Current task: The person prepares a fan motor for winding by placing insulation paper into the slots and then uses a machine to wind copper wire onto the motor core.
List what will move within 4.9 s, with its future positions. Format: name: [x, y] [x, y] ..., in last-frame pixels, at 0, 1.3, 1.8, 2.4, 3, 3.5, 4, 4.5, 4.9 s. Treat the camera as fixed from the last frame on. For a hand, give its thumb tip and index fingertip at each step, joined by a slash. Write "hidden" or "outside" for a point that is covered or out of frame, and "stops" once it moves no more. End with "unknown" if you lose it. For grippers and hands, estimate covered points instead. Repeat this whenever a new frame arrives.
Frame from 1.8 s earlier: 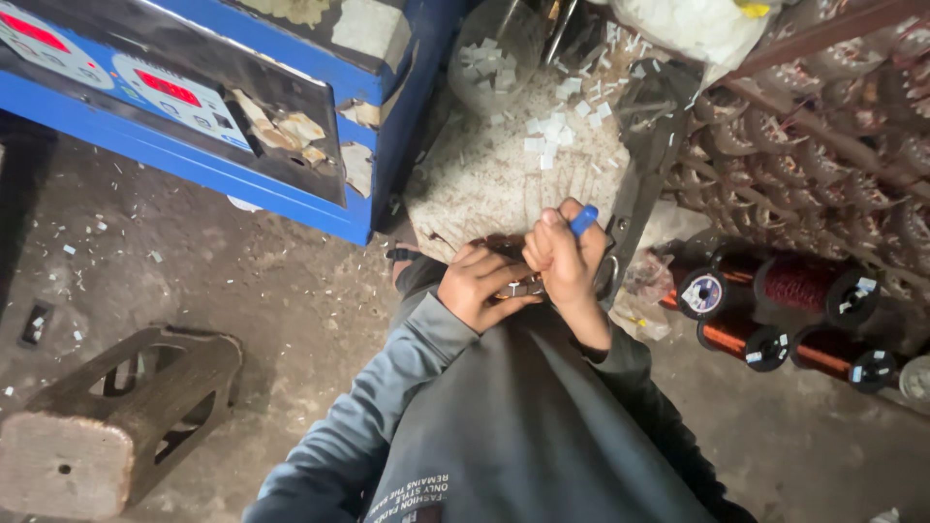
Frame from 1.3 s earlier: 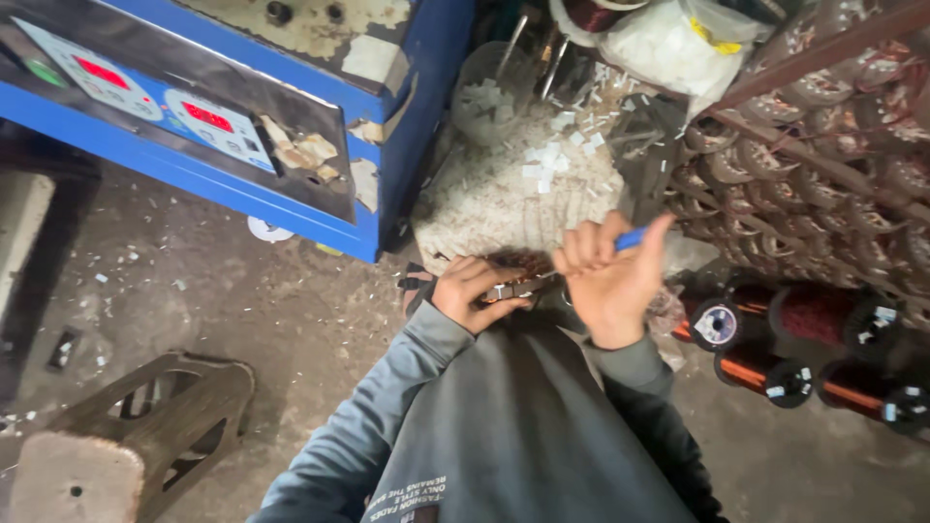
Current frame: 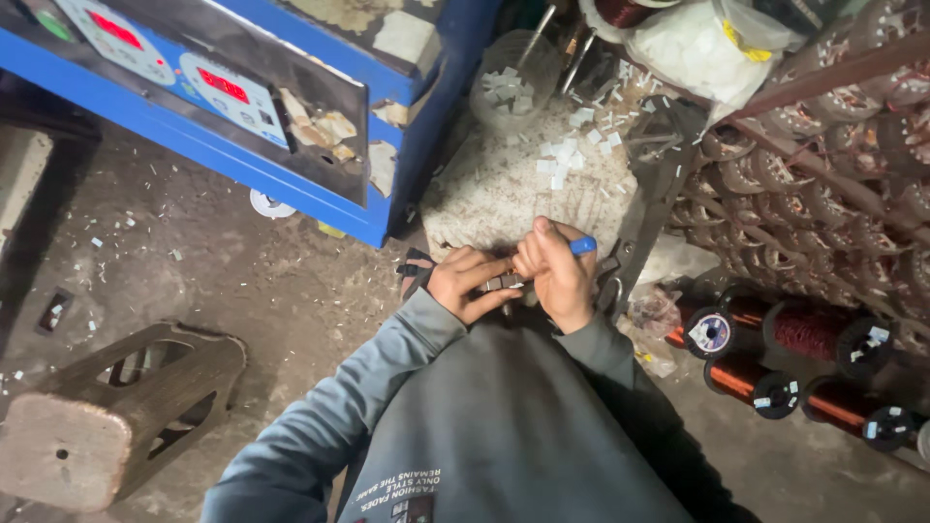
copper-wound fan stator with shaft: [503, 278] [514, 270] [518, 258] [508, 246] [511, 253] [512, 245] [513, 225] [511, 236] [511, 237]
blue-handled screwdriver: [561, 256] [651, 295] [567, 315] [538, 290] [533, 281] [532, 275] [551, 299] [537, 271] [533, 270]
left hand: [512, 298]/[511, 264] [523, 292]/[520, 256] [526, 278]/[520, 245] [515, 266]/[507, 235] [517, 271]/[515, 239] [518, 266]/[519, 236] [518, 244]/[515, 213] [516, 255]/[512, 223] [516, 256]/[512, 224]
right hand: [545, 223]/[553, 260] [640, 280]/[618, 287] [564, 323]/[559, 302] [534, 308]/[533, 274] [527, 292]/[527, 266] [527, 289]/[527, 263] [553, 315]/[553, 293] [539, 291]/[538, 270] [535, 289]/[533, 270]

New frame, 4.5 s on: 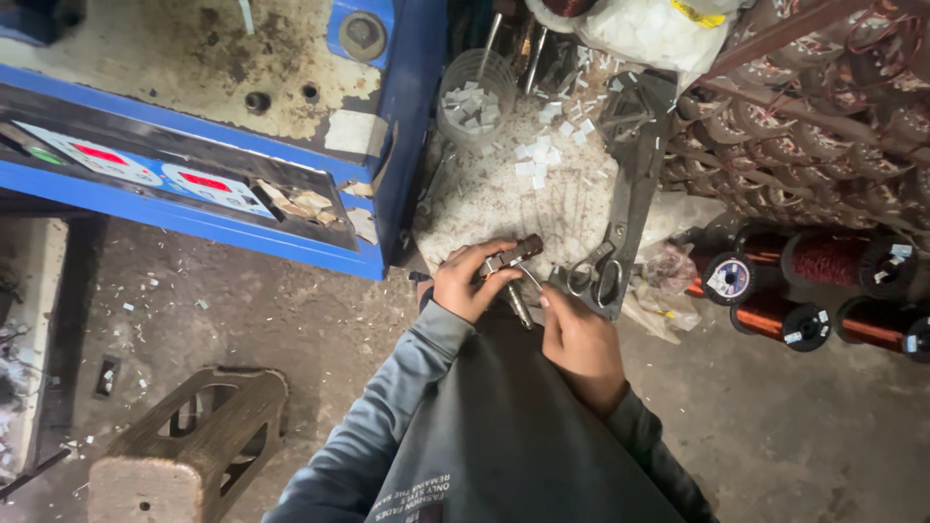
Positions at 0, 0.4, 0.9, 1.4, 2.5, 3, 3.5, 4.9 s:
copper-wound fan stator with shaft: [509, 259] [509, 260] [512, 254] [511, 261] [505, 261] [505, 265] [505, 267] [518, 295]
blue-handled screwdriver: [541, 289] [537, 288] [541, 285] [538, 285] [533, 281] [528, 283] [578, 299] [559, 297]
left hand: [517, 276]/[507, 246] [518, 278]/[508, 248] [518, 275]/[508, 246] [520, 278]/[513, 251] [513, 278]/[490, 249] [513, 287]/[487, 267] [516, 279]/[495, 259] [524, 307]/[512, 285]
right hand: [547, 308]/[542, 287] [542, 306]/[537, 287] [546, 312]/[542, 290] [544, 307]/[540, 290] [545, 299]/[532, 267] [540, 310]/[528, 275] [542, 311]/[561, 274] [521, 315]/[528, 272]

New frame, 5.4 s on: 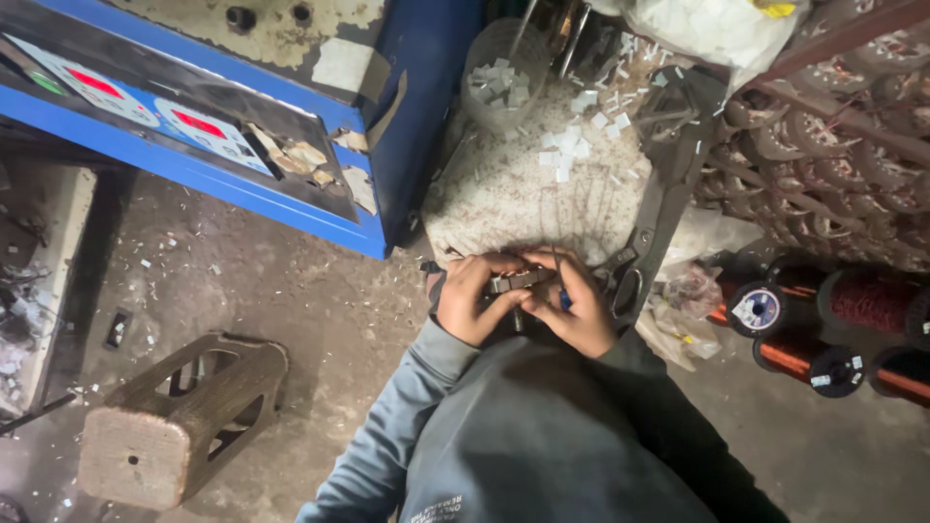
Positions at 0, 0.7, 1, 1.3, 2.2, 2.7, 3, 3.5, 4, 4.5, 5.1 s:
copper-wound fan stator with shaft: [517, 280] [522, 276] [526, 281] [522, 283] [519, 273] [532, 218] [526, 202] [510, 212] stops
blue-handled screwdriver: [562, 289] [572, 295] [569, 290] [554, 282] [547, 268] [584, 268] [604, 268] [555, 228] stops
left hand: [526, 295]/[513, 269] [525, 293]/[515, 266] [519, 297]/[514, 267] [517, 298]/[511, 269] [517, 289]/[507, 260] [532, 227]/[516, 199] [520, 182]/[507, 176] [341, 319]/[342, 272] outside outside unknown
right hand: [525, 296]/[531, 257] [527, 295]/[532, 251] [520, 299]/[532, 256] [524, 292]/[530, 258] [523, 285]/[532, 250] [576, 231]/[590, 196] [595, 220]/[619, 193] [598, 208]/[622, 181] [563, 179]/[577, 153] [509, 107]/[519, 92] unknown

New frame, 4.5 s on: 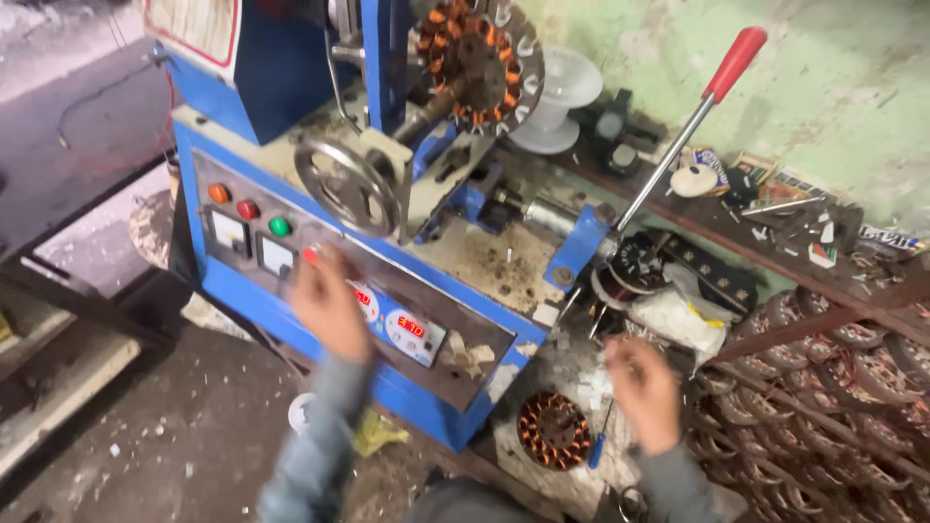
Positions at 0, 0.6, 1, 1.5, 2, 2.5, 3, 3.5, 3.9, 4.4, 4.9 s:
metal lever with red handle: [689, 128] [709, 146] [640, 271] [629, 295] [659, 221] [687, 147] [669, 141] [638, 154] stops
partly wound fan stator with white slot insulation: [478, 65] [470, 89] [470, 81] [483, 81] [470, 82] [465, 83] [459, 84] [470, 104] [472, 101] [462, 107] [447, 108]
left hand: [323, 246]/[346, 257] [408, 101]/[432, 66] [405, 83]/[436, 49] [405, 89]/[424, 63] [400, 82]/[418, 58] [407, 96]/[423, 74] [404, 106]/[416, 83] [459, 162]/[425, 137] [460, 154]/[418, 120] [438, 136]/[429, 126] [339, 348]/[319, 330]
right hand: [609, 351]/[606, 347] outside/[778, 32] [675, 284]/[653, 288] [614, 370]/[605, 356] [723, 137]/[700, 177] outside/[754, 31] [715, 9]/[711, 27] [457, 19]/[436, 16] [419, 57]/[399, 63] [421, 80]/[399, 75] [415, 81]/[402, 64]

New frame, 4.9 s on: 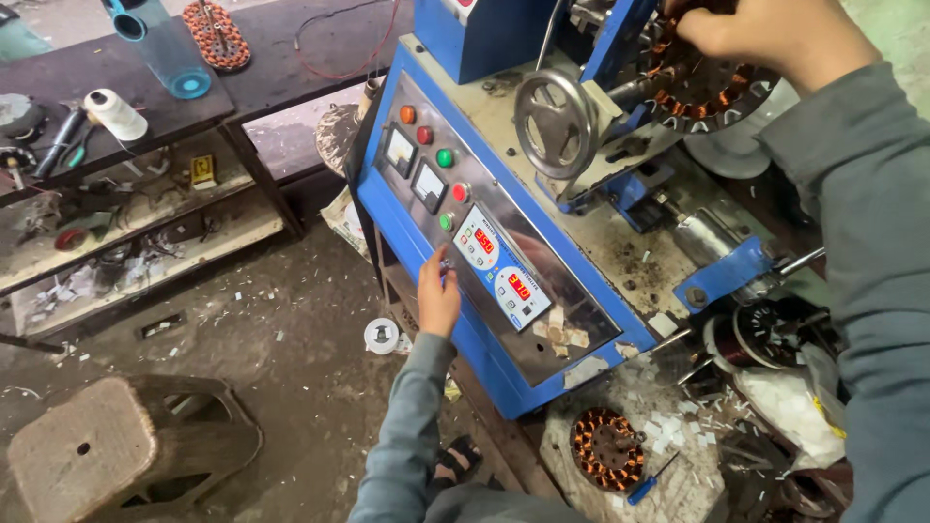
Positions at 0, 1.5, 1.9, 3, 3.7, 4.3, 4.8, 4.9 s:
copper-wound fan stator with shaft: [607, 449] [607, 449] [583, 417] [617, 433] [591, 421] stops
small white insulation paper piece: hidden hidden hidden hidden [661, 400] [617, 423] stops
left hand: [451, 270]/[443, 245] [567, 399]/[579, 380] [583, 392]/[577, 373] [606, 442]/[618, 421] [591, 437]/[598, 409] [576, 428]/[583, 405] [568, 432]/[595, 414] [565, 433]/[592, 415]
right hand: [689, 25]/[682, 3] [817, 229]/[815, 209] outside [652, 411]/[661, 406] [661, 407]/[663, 398] [620, 427]/[624, 424] stops

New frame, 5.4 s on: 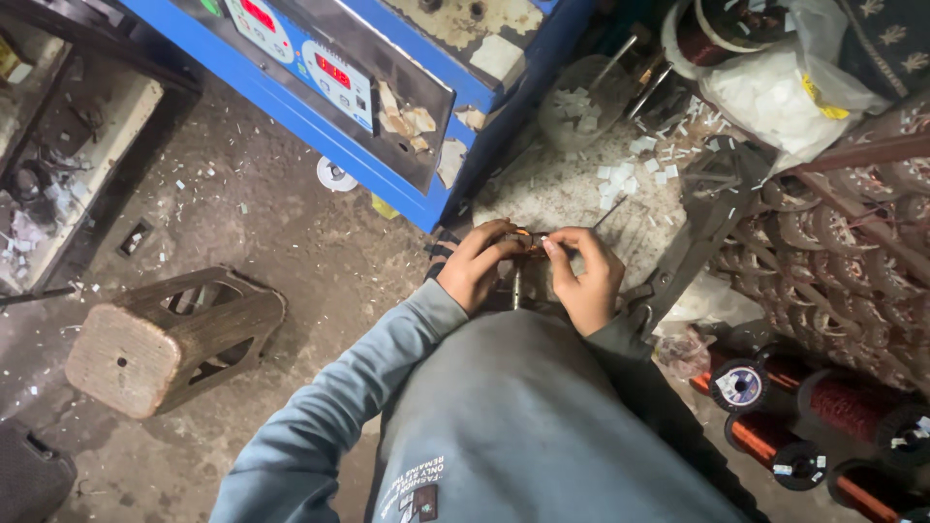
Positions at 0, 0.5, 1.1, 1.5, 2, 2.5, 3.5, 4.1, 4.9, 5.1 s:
small white insulation paper piece: [543, 238] [548, 248] [551, 257] [547, 252] [543, 252] [545, 255] [541, 242] [536, 239] stops
left hand: [492, 268]/[519, 242] [505, 267]/[528, 247] [494, 260]/[525, 249] [494, 261]/[526, 249] [493, 261]/[525, 247] [493, 262]/[524, 247] [503, 258]/[530, 239] [540, 254]/[545, 224] [536, 246]/[553, 216] [533, 248]/[549, 216]
right hand: [551, 242]/[558, 238] [560, 245]/[563, 241] [565, 258]/[562, 256] [562, 256]/[557, 254] [557, 258]/[553, 254] [560, 260]/[554, 256] [547, 259]/[541, 248] [546, 250]/[537, 243] stops

